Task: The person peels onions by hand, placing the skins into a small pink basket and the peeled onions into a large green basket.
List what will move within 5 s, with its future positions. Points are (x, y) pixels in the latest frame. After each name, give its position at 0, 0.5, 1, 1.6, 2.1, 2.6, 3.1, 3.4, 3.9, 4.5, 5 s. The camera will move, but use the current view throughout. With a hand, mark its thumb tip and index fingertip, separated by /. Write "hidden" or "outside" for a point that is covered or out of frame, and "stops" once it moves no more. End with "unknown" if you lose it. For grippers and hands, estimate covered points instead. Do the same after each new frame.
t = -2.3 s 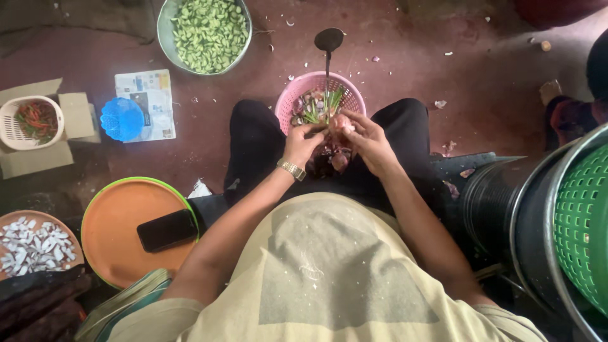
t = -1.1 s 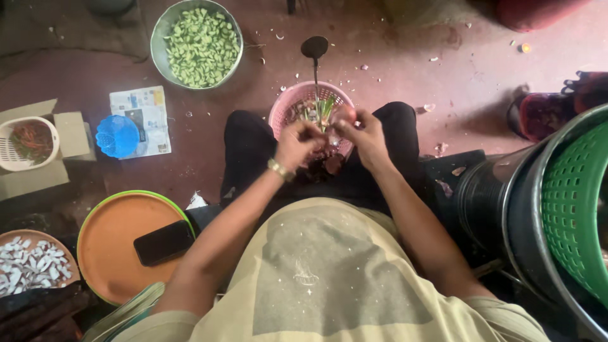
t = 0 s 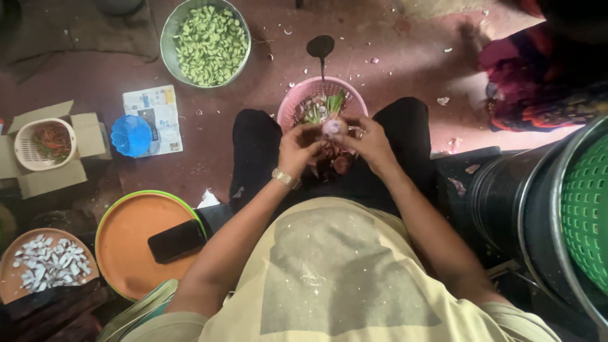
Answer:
red onion: (333, 127) (338, 132) (343, 140) (347, 135) (346, 122) (348, 132) (348, 130) (355, 124) (517, 171) hidden hidden
left hand: (324, 143)/(321, 127) (339, 147)/(324, 128) (334, 141)/(329, 136) (351, 150)/(334, 133) (349, 163)/(348, 162) (352, 146)/(333, 131) (342, 145)/(340, 137) (350, 156)/(351, 150) (304, 136)/(302, 128) (315, 117)/(306, 97) (252, 38)/outside
right hand: (340, 133)/(340, 118) (342, 130)/(339, 118) (348, 138)/(345, 125) (353, 136)/(344, 121) (354, 119)/(360, 119) (360, 120)/(349, 119) (360, 121)/(351, 121) (362, 114)/(354, 113) (503, 184)/(535, 163) outside unknown

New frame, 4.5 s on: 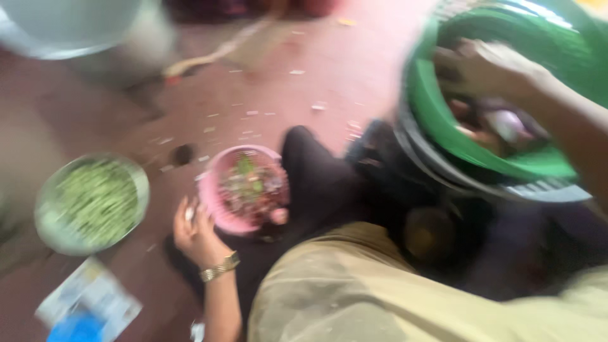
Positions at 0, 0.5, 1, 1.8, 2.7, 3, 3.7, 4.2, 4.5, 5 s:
pale purple onion: hidden hidden hidden (253, 203) (256, 201) (257, 204) (230, 184) (256, 201) (256, 195) (254, 210)
left hand: (206, 207)/(189, 196) (34, 246)/outside (124, 174)/(104, 152) (248, 211)/(247, 206) (244, 222)/(236, 217) (250, 215)/(250, 208) (232, 196)/(229, 191) (259, 222)/(239, 210) (254, 222)/(242, 222) (242, 223)/(237, 224)

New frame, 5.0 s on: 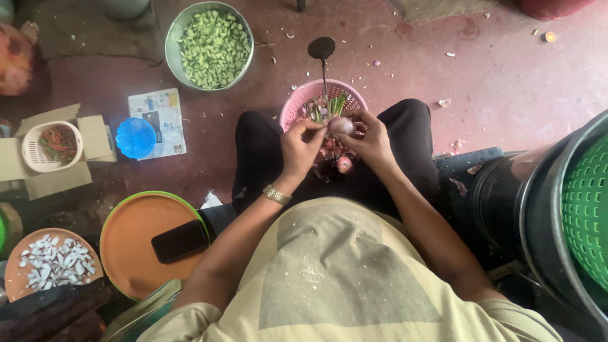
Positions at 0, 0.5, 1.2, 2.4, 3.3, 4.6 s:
left hand: (324, 130)/(320, 127) (330, 131)/(330, 121) (328, 142)/(328, 128) (331, 131)/(327, 117) (337, 135)/(332, 127) (327, 131)/(329, 120)

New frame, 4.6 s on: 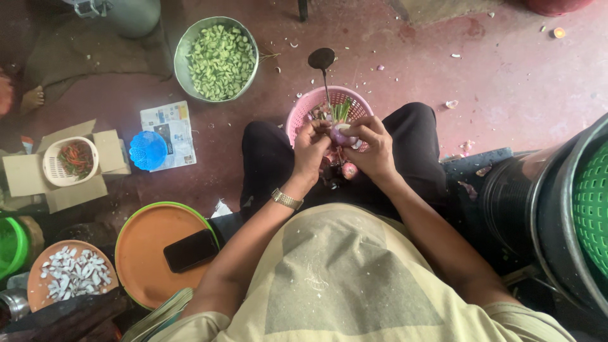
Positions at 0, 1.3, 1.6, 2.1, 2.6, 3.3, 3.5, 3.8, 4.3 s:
pale purple onion: (343, 135) (349, 144) (349, 152) (353, 146) (355, 149) (353, 152) (353, 156) (350, 160) (354, 145)
left hand: (329, 136)/(331, 125) (352, 152)/(341, 140) (356, 163)/(338, 154) (348, 155)/(341, 143) (339, 160)/(337, 151) (357, 161)/(344, 149) (356, 164)/(339, 153) (358, 167)/(336, 157) (345, 155)/(340, 146)
right hand: (345, 146)/(345, 130) (359, 142)/(345, 131) (360, 149)/(346, 140) (363, 148)/(356, 134) (360, 154)/(358, 137) (361, 145)/(352, 138) (358, 151)/(348, 142) (358, 154)/(348, 146) (358, 147)/(355, 129)

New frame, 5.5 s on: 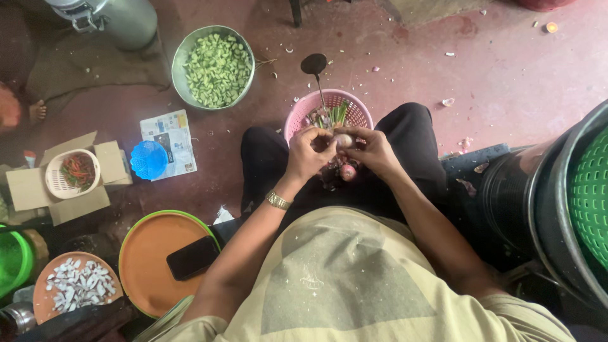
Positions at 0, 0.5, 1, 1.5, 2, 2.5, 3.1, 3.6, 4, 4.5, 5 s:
pale purple onion: (343, 141) (339, 142) (341, 138) (344, 136) (343, 132) (347, 135) (347, 137) (351, 128) (348, 139) (358, 127) outside
left hand: (334, 142)/(329, 137) (328, 137)/(326, 131) (328, 138)/(327, 133) (316, 139)/(317, 133) (330, 144)/(332, 136) (339, 148)/(337, 139) (343, 147)/(336, 136) (350, 163)/(349, 150) (350, 149)/(337, 142) (335, 143)/(323, 140) (305, 137)/(308, 137)
right hand: (343, 152)/(338, 132) (340, 153)/(335, 130) (340, 150)/(337, 128) (345, 139)/(343, 125) (342, 138)/(341, 121) (346, 136)/(345, 125) (354, 130)/(346, 127) (363, 124)/(359, 124) (353, 136)/(344, 128) (363, 121)/(354, 116) outside

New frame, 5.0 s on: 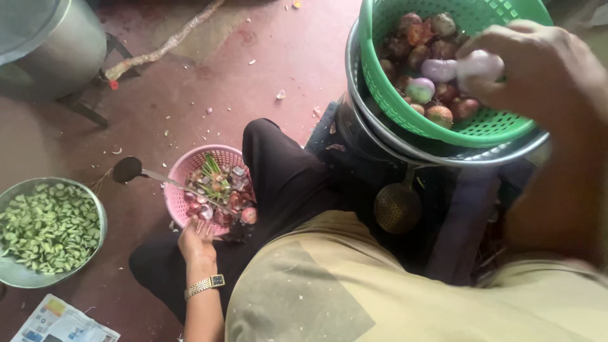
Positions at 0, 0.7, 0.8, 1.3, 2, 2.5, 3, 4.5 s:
brown-skinned onion: hidden hidden hidden (230, 180) (215, 198) (208, 192) (220, 197) (218, 199)
left hand: (194, 217)/(197, 213) (217, 210)/(215, 205) (217, 213)/(215, 208) (215, 207)/(215, 201) (214, 211)/(210, 200) (204, 201)/(200, 198) (217, 217)/(206, 209) (222, 209)/(206, 200)
right hand: (464, 61)/(476, 42) (270, 140)/(261, 122) (269, 144)/(260, 126) (233, 181)/(223, 173) (219, 207)/(206, 191) (213, 199)/(198, 179) (231, 205)/(215, 182) (225, 202)/(211, 191)

